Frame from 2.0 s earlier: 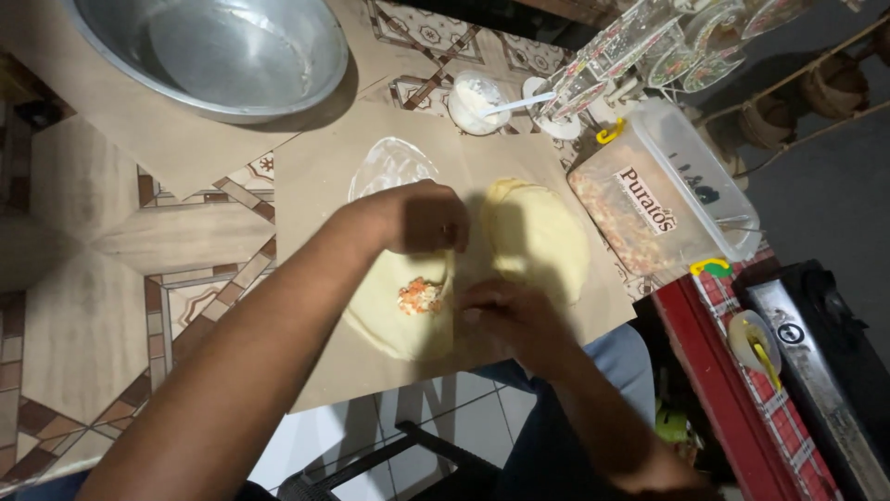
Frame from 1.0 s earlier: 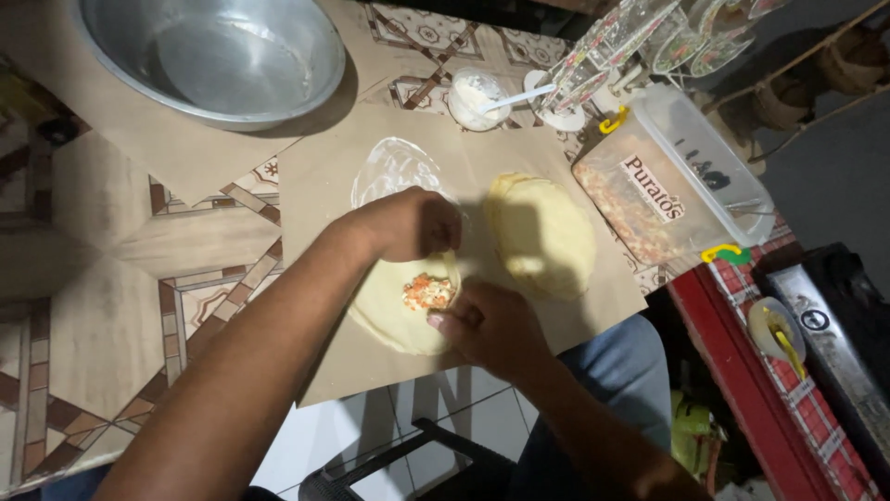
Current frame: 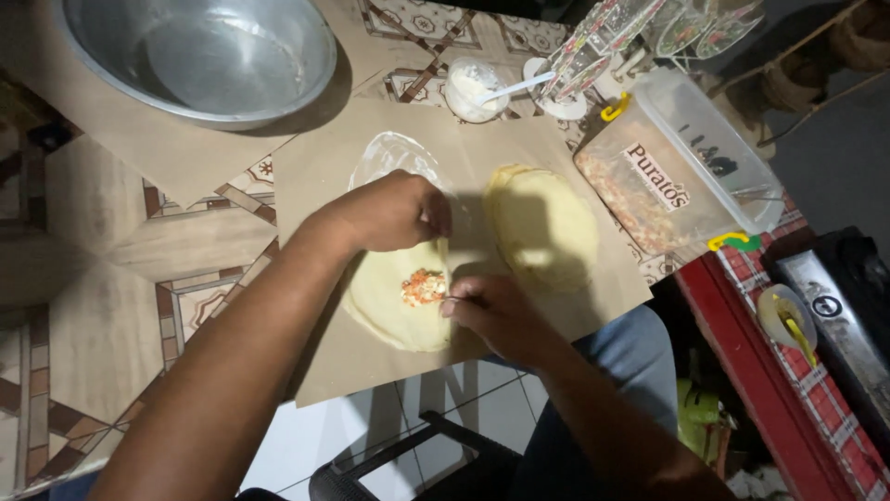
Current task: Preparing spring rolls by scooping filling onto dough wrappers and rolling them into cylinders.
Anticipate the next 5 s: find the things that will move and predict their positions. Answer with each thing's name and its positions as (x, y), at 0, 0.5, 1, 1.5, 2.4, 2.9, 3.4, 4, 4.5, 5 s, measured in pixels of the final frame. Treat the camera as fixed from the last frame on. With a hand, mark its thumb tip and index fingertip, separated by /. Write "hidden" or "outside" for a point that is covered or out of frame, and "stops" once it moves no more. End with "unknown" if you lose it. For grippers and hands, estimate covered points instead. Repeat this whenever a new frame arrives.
spring roll wrapper with filling: (407, 289) (406, 287) (403, 280) (402, 269) (425, 287) stops
left hand: (445, 232)/(448, 236) (412, 251)/(424, 253) (362, 236)/(374, 232) (332, 290)/(361, 278) (435, 249)/(438, 250) (446, 205)/(482, 197) (409, 236)/(423, 197) (367, 188)/(370, 158) (366, 193)/(371, 165) (357, 210)/(361, 186)
right hand: (449, 308)/(453, 318) (447, 343)/(440, 337) (427, 350)/(427, 349) (391, 324)/(394, 328) (450, 328)/(446, 320) (477, 313)/(472, 302) (491, 230)/(463, 212) (469, 140)/(455, 115) (494, 218)/(457, 183) (481, 230)/(438, 216)

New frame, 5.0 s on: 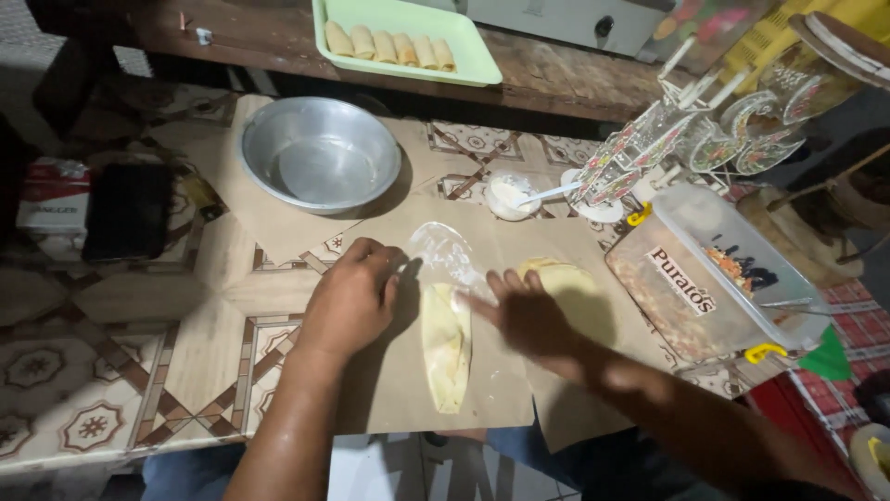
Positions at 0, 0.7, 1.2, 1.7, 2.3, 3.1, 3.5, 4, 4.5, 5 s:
left hand: (393, 279)/(400, 262) (401, 288)/(410, 268) (400, 290)/(410, 268) (385, 284)/(402, 266) (391, 293)/(403, 276) (394, 336)/(402, 320) (396, 337)/(406, 311) (412, 325)/(407, 314) (429, 386)/(443, 381) (454, 389)/(457, 390)
right hand: (504, 310)/(467, 294) (489, 292)/(461, 277) (483, 281)/(442, 279) (463, 283)/(422, 285) (483, 299)/(455, 287) (492, 292)/(467, 264) (478, 277)/(437, 269) (492, 286)/(422, 276) (477, 342)/(471, 343) (455, 414)/(464, 391)

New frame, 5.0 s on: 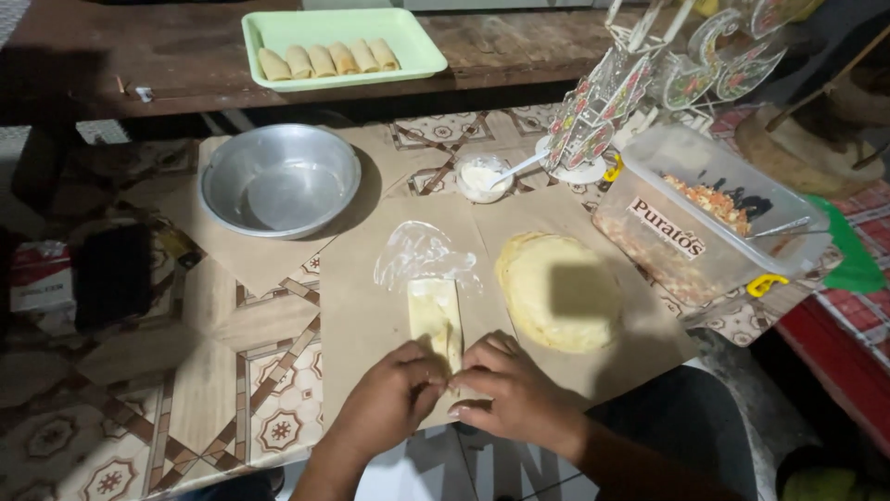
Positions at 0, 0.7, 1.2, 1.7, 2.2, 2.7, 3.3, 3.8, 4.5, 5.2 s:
spring roll wrapper with filling: (437, 331) (439, 325) (438, 321) (438, 324) (439, 323) (438, 323) (438, 325) (436, 312) stops
left hand: (445, 383)/(449, 383) (427, 333)/(431, 324) (428, 341)/(440, 325) (438, 357)/(433, 323) (432, 358)/(427, 336) (431, 360)/(428, 333) (437, 354)/(437, 327) (442, 334)/(441, 321) (439, 341)/(443, 315) (434, 326)/(435, 301)
right hand: (449, 407)/(454, 384) (461, 334)/(458, 329) (463, 337)/(442, 319) (460, 350)/(441, 325) (459, 357)/(459, 327) (449, 352)/(442, 330) (446, 357)/(442, 328) (450, 339)/(441, 324) (449, 332)/(439, 312) (444, 323)/(438, 298)

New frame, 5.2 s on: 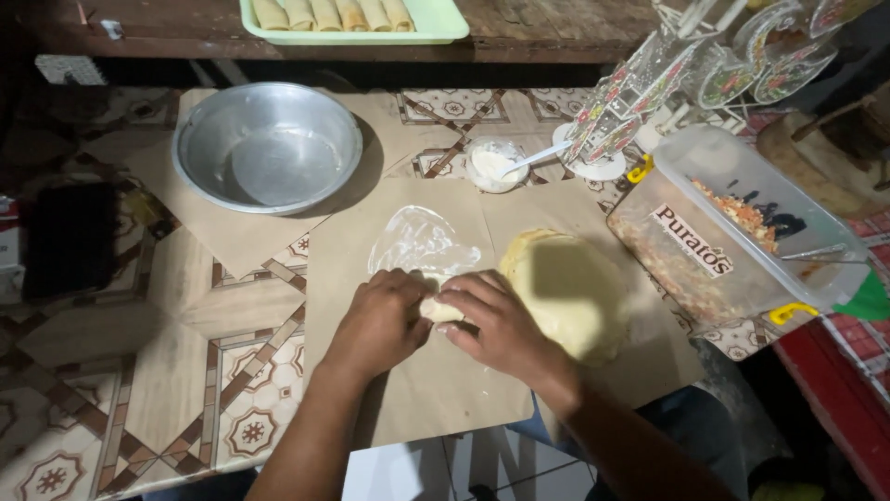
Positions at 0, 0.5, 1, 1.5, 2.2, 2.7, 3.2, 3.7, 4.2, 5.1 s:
spring roll wrapper with filling: (439, 306) (442, 304) (440, 294) (429, 283) (424, 271) (426, 275) (418, 235) (432, 229) (433, 246) (395, 261)
left hand: (429, 323)/(433, 296) (428, 322)/(426, 293) (431, 305)/(430, 279) (370, 256)/(357, 218) (377, 262)/(369, 224) (385, 268)/(379, 230) (452, 292)/(381, 215) (390, 264)/(326, 207) (414, 276)/(365, 206) (409, 272)/(393, 248)
right hand: (441, 323)/(438, 296) (445, 319)/(437, 296) (441, 308)/(434, 285) (446, 279)/(432, 267) (440, 280)/(431, 263) (432, 287)/(428, 265) (429, 231)/(400, 236) (446, 225)/(414, 217) (449, 237)/(418, 240) (507, 203)/(491, 154)

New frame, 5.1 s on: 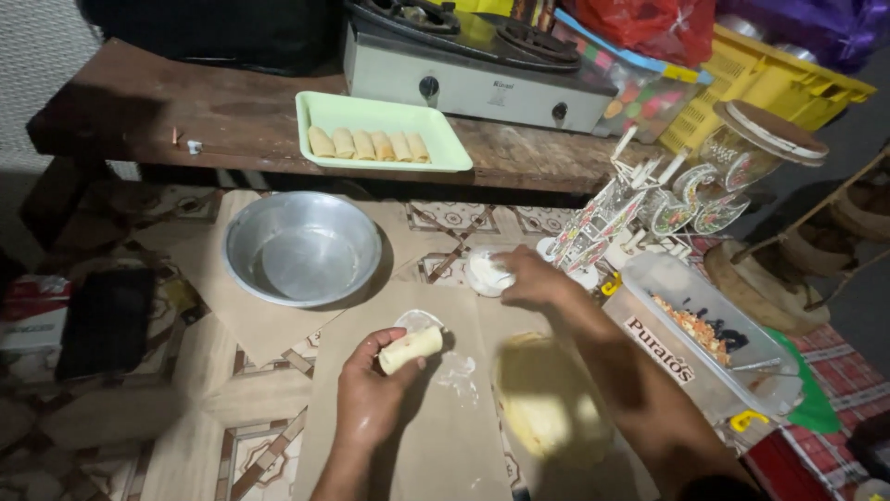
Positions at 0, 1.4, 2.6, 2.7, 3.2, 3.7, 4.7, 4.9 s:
spring roll wrapper with filling: (410, 349) (425, 345) stops
left hand: (423, 360)/(408, 337) (437, 356)/(424, 329) stops
right hand: (504, 302)/(490, 260) (485, 361)/(431, 332) (495, 345)/(454, 315) (492, 346)/(447, 318) (489, 360)/(436, 336) (479, 359)/(441, 328) (512, 288)/(485, 259) (496, 310)/(470, 268)

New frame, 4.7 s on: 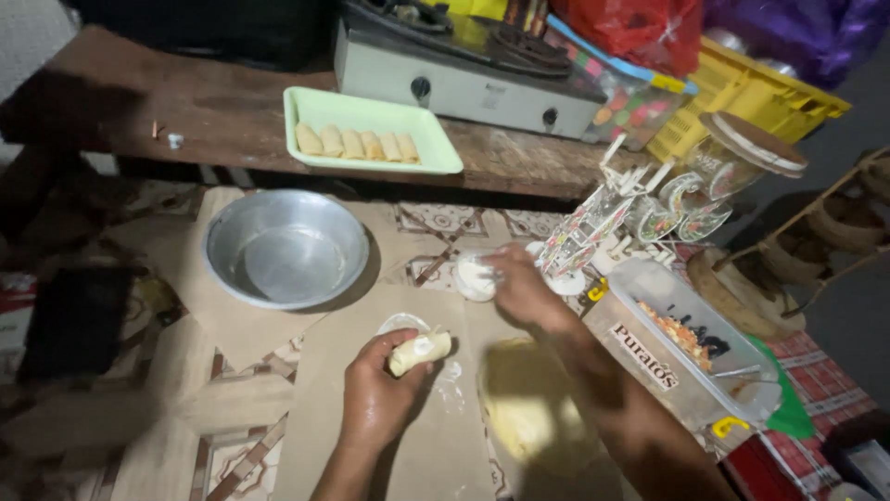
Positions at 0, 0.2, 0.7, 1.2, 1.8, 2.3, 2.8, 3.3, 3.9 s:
spring roll wrapper with filling: (420, 352) (420, 351) (419, 345) (419, 354) (421, 347) (433, 351) (433, 357) (441, 365) (436, 359)
left hand: (428, 362)/(416, 335) (429, 363)/(417, 335) (428, 358)/(416, 330) (433, 366)/(419, 337) (430, 365)/(399, 307) (442, 370)/(430, 338) (441, 381)/(426, 342) stops
right hand: (503, 292)/(476, 262) (486, 314)/(460, 271) (504, 301)/(482, 255) (489, 373)/(431, 342) (501, 293)/(495, 257) (474, 372)/(466, 322) (478, 366)/(467, 323) (465, 384)/(453, 346) (470, 370)/(480, 360)

